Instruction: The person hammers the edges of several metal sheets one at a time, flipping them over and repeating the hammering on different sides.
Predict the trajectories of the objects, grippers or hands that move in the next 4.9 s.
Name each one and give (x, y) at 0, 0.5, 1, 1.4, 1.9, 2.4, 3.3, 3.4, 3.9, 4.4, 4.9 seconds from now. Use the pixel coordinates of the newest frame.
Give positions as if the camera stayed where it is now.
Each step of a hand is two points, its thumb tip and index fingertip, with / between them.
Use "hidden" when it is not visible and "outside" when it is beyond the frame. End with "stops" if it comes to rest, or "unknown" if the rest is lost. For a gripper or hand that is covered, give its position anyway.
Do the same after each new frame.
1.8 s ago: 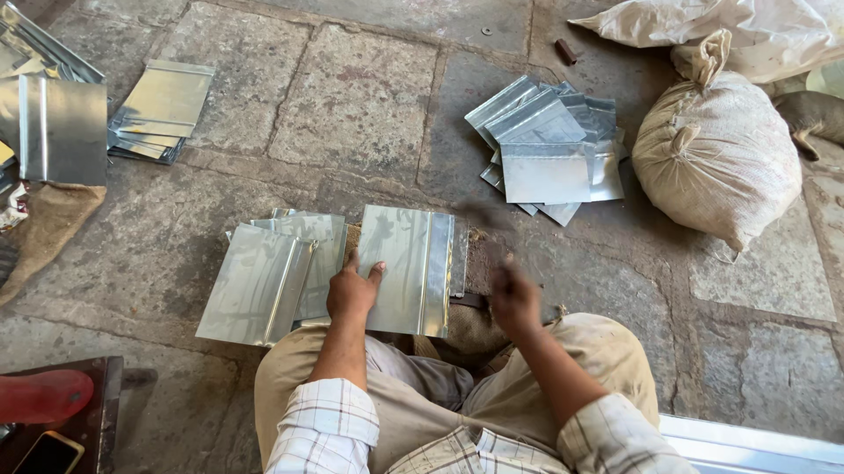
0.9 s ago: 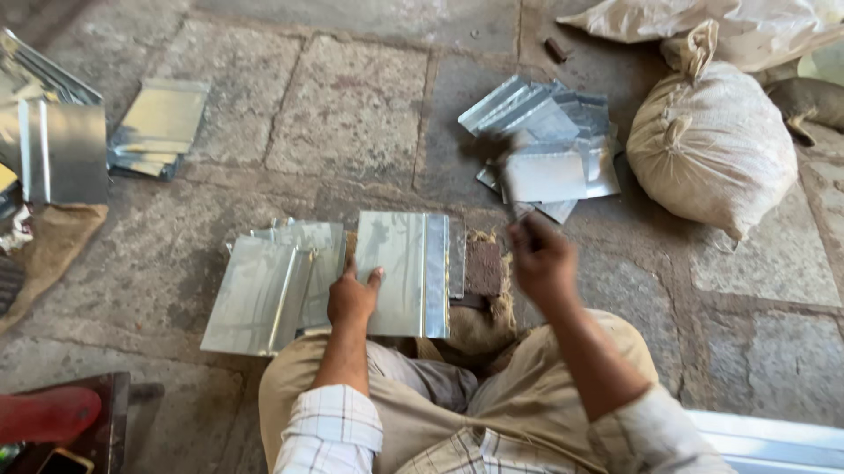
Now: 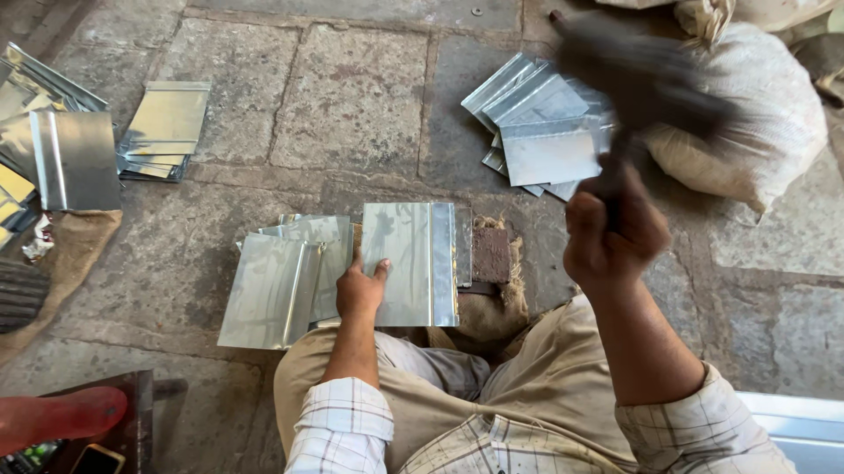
ridged silver metal sheet: (409, 263) (409, 262) (407, 262) (409, 261) (408, 260) (407, 257) (405, 255) (406, 254) (404, 250) stops
left hand: (389, 262)/(357, 249) (388, 260)/(358, 246) (388, 259)/(356, 247) (387, 256)/(357, 244) (384, 257)/(355, 244) (381, 255)/(354, 241) (382, 254)/(354, 240) (381, 254)/(354, 240) (379, 252)/(352, 240) stops
right hand: (584, 209)/(574, 208) (523, 232)/(526, 226) (491, 271)/(491, 269) (581, 228)/(582, 209) (528, 228)/(532, 219) (493, 279)/(495, 271) (535, 216)/(540, 205) (548, 204)/(551, 198) (502, 274)/(503, 256) (508, 263)/(511, 262) (588, 221)/(605, 204)

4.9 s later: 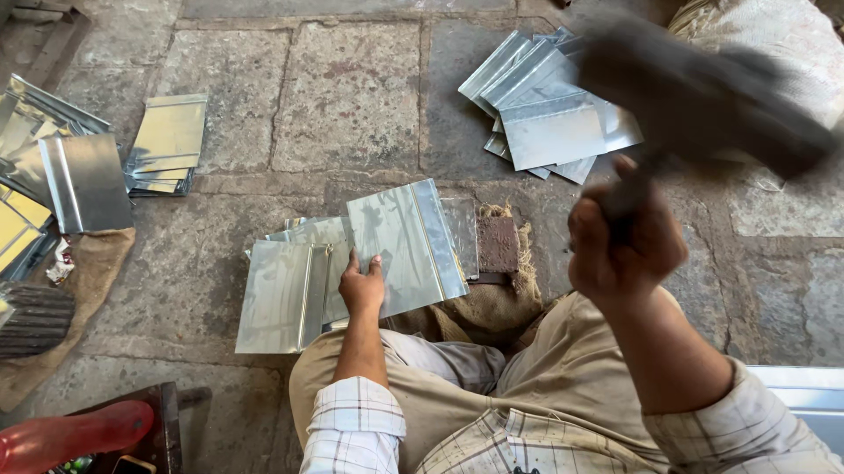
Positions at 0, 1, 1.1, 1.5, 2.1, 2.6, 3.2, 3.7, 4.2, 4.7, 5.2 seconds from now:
ridged silver metal sheet: (405, 248) (401, 243) (402, 244) (399, 244) (398, 243) (393, 243) (388, 242) stops
left hand: (380, 252)/(352, 244) (375, 250)/(348, 243) (376, 250)/(349, 241) (373, 252)/(347, 242) (372, 251)/(345, 241) (370, 247)/(341, 242) (366, 250)/(336, 244) stops
right hand: (589, 213)/(606, 195) (496, 281)/(495, 271) (501, 262)/(499, 248) (535, 253)/(537, 250) (563, 242)/(574, 218) (520, 227)/(526, 219) (501, 245)/(504, 233) (488, 277)/(491, 267) (534, 258)/(537, 250) (525, 238)/(534, 207) (496, 274)/(501, 251)

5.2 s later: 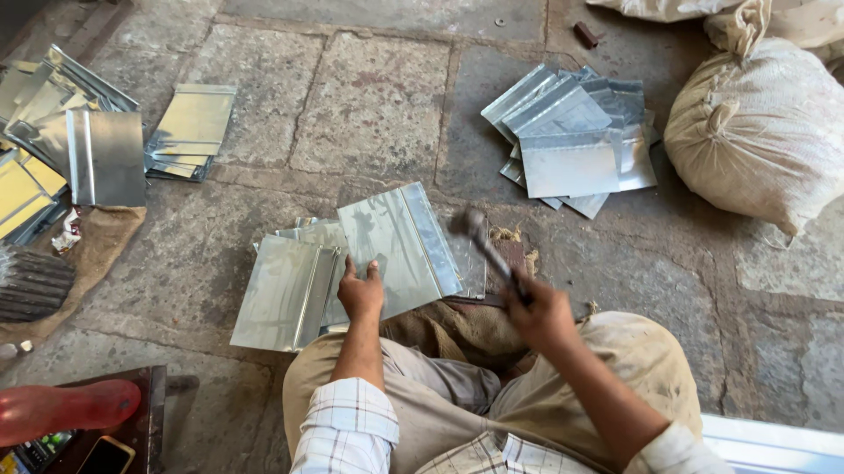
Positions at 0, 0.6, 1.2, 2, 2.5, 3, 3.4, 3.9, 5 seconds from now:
ridged silver metal sheet: (397, 250) (396, 251) (397, 251) (395, 251) (394, 251) (394, 250) (394, 250) (391, 251) (429, 280)
left hand: (376, 257)/(346, 250) (375, 258)/(345, 249) (374, 257)/(345, 250) (372, 257)/(341, 250) (372, 257)/(351, 258) (370, 255)/(346, 256) (370, 258)/(349, 256) (368, 257)/(353, 260) (407, 280)/(379, 256)
right hand: (507, 297)/(513, 275) (503, 311)/(505, 293) (506, 309)/(511, 298) (514, 314)/(517, 289) (504, 321)/(501, 310) (548, 311)/(549, 307) (512, 324)/(517, 298) (514, 329)/(518, 307) (554, 278)/(567, 251)

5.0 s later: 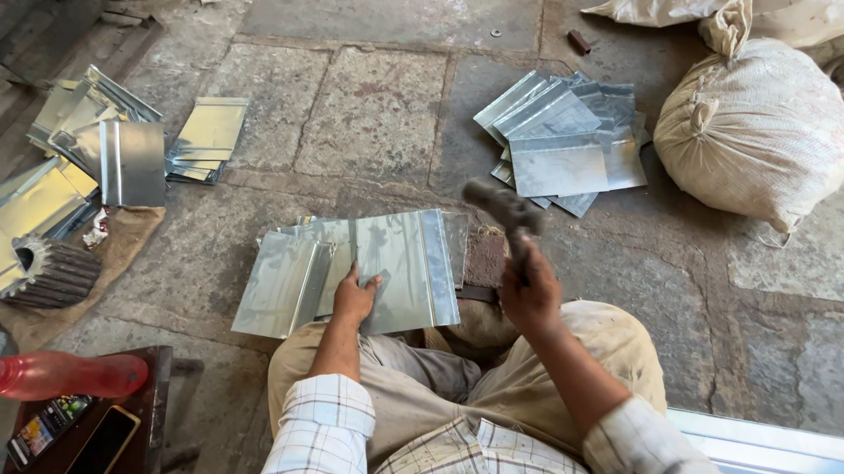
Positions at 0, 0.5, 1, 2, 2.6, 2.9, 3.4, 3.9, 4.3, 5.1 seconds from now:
ridged silver metal sheet: (406, 270) (406, 270) (411, 262) (403, 250) (391, 233) stops
left hand: (384, 269)/(360, 247) (386, 269)/(355, 250) (380, 251)/(384, 262) (376, 263)/(377, 270) (372, 239)/(352, 255) stops
right hand: (508, 263)/(517, 237) (487, 271)/(486, 240) (496, 305)/(496, 305) (493, 295)/(488, 294) (587, 255)/(592, 249) (535, 269)/(535, 264) (565, 248)/(548, 220) (467, 297)/(471, 275) (513, 276)/(511, 279) (468, 300)/(465, 289)

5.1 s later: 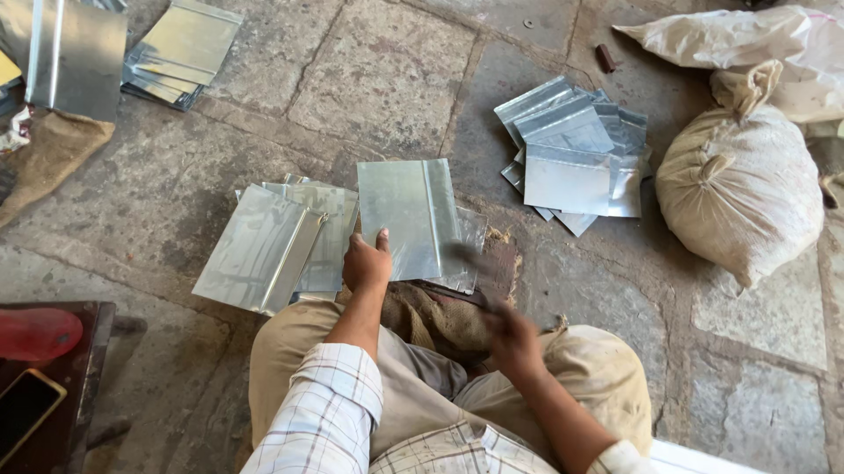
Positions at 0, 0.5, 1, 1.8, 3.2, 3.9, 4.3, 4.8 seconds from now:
ridged silver metal sheet: (409, 220) (410, 220) (411, 221) (418, 227) (425, 242) (429, 248) stops
left hand: (386, 228)/(361, 239) (386, 227)/(359, 234) (387, 229)/(361, 238) (392, 231)/(365, 236) (399, 240)/(366, 237) (401, 246)/(371, 243) stops
right hand: (489, 313)/(486, 300) (654, 318)/(642, 310) (530, 263)/(532, 269) (592, 268)/(587, 247) (638, 265)/(625, 242) (677, 255)/(659, 240) (497, 298)/(501, 281) (638, 303)/(634, 280)

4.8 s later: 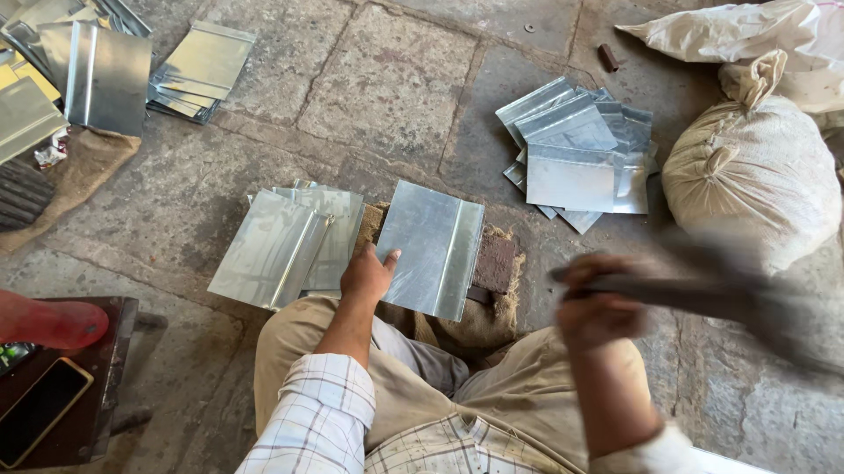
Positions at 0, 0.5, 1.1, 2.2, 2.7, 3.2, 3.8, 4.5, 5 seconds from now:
ridged silver metal sheet: (427, 250) (426, 256) (426, 262) (427, 266) stops
right hand: (611, 291)/(607, 268) (654, 240)/(633, 243) (536, 254)/(539, 245) (583, 281)/(559, 274) (702, 231)/(687, 201) (511, 261)/(514, 255) (497, 264)/(501, 254) (496, 267)/(499, 258) (624, 259)/(616, 237)

